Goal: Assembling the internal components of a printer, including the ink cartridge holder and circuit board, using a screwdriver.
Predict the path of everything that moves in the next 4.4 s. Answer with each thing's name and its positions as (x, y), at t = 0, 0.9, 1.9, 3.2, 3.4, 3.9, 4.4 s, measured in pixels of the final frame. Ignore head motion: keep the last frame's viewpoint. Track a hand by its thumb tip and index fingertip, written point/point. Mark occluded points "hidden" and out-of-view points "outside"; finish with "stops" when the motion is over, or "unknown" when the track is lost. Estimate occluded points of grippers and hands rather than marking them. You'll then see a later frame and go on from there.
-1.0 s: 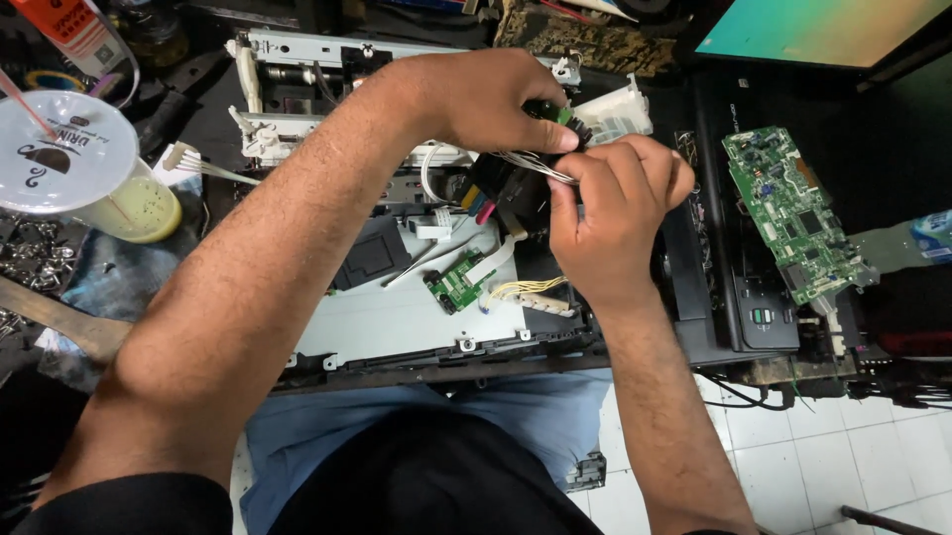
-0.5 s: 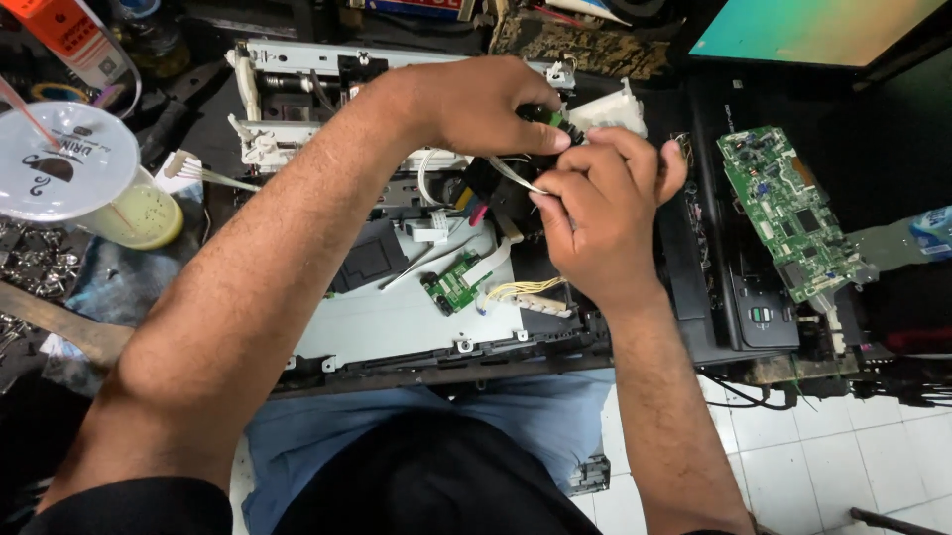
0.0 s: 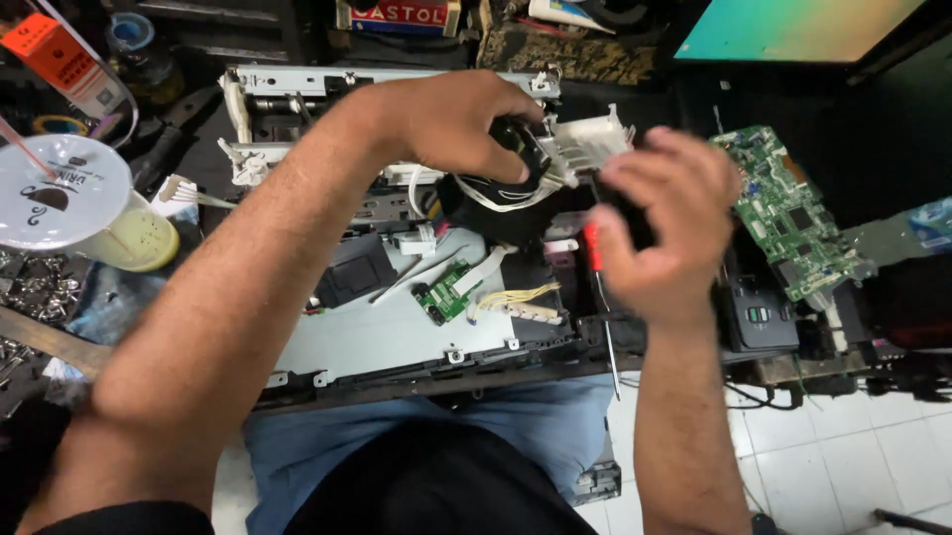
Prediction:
narrow green circuit board with white wires: (533, 149) (546, 179) (541, 167) (570, 143) (581, 167) (567, 231) (542, 244)
black ink cartridge holder: (498, 184) (512, 172) (506, 166) (517, 157) (506, 160) stops
left hand: (526, 172)/(538, 109) (506, 213)/(543, 85) (503, 209)/(536, 107) (507, 192)/(537, 110) (505, 197)/(539, 109) (501, 196)/(541, 120) (503, 200)/(544, 117)
right hand: (596, 198)/(603, 173) (546, 229)/(550, 151) (536, 226)/(533, 104) (561, 196)/(567, 96) (549, 219)/(599, 112) (524, 256)/(593, 203) (517, 288)/(590, 222)

